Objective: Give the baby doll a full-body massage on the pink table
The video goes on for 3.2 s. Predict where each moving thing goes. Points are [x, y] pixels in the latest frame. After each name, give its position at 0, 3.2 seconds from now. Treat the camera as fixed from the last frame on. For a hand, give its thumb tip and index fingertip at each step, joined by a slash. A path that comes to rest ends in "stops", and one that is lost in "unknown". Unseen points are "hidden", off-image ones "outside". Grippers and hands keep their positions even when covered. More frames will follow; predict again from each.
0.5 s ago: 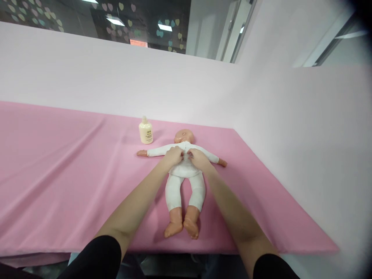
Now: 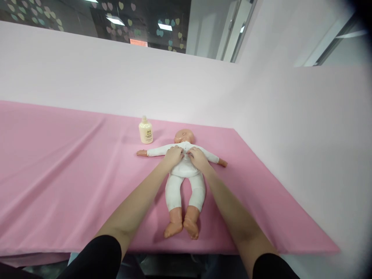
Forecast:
left hand: [183, 155]/[182, 154] [174, 155]/[177, 157]
right hand: [190, 154]/[186, 154] [194, 154]/[192, 147]

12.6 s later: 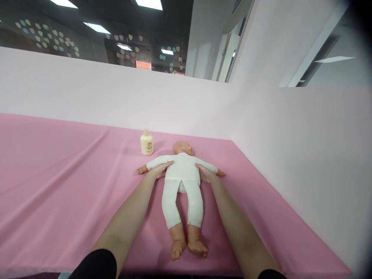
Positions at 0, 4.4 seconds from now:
left hand: [177, 161]/[178, 166] [172, 145]/[175, 141]
right hand: [195, 164]/[190, 168] [191, 145]/[185, 142]

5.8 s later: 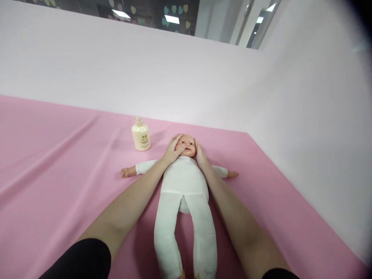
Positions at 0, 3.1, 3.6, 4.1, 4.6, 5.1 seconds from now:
left hand: [185, 146]/[183, 134] [177, 139]/[179, 136] [184, 144]/[179, 135] [178, 139]/[179, 135] [174, 140]/[177, 137] [186, 147]/[180, 135]

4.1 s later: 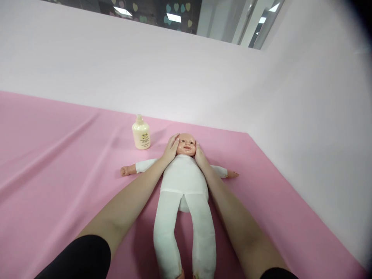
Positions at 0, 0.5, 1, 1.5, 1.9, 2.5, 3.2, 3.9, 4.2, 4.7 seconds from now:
left hand: [178, 138]/[180, 134] [175, 139]/[177, 136] [186, 146]/[180, 134] [174, 139]/[177, 138] [173, 139]/[177, 140] [184, 145]/[180, 134] [176, 138]/[179, 134] [180, 142]/[179, 136] [186, 147]/[180, 134] [172, 139]/[176, 137]

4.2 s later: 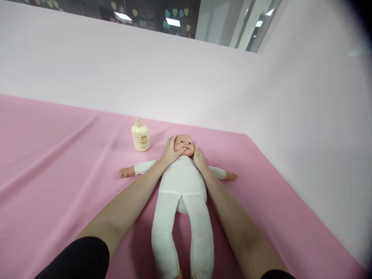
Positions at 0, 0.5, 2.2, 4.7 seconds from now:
left hand: [185, 149]/[178, 136] [171, 141]/[175, 139] [180, 144]/[178, 136] [181, 153]/[179, 135]

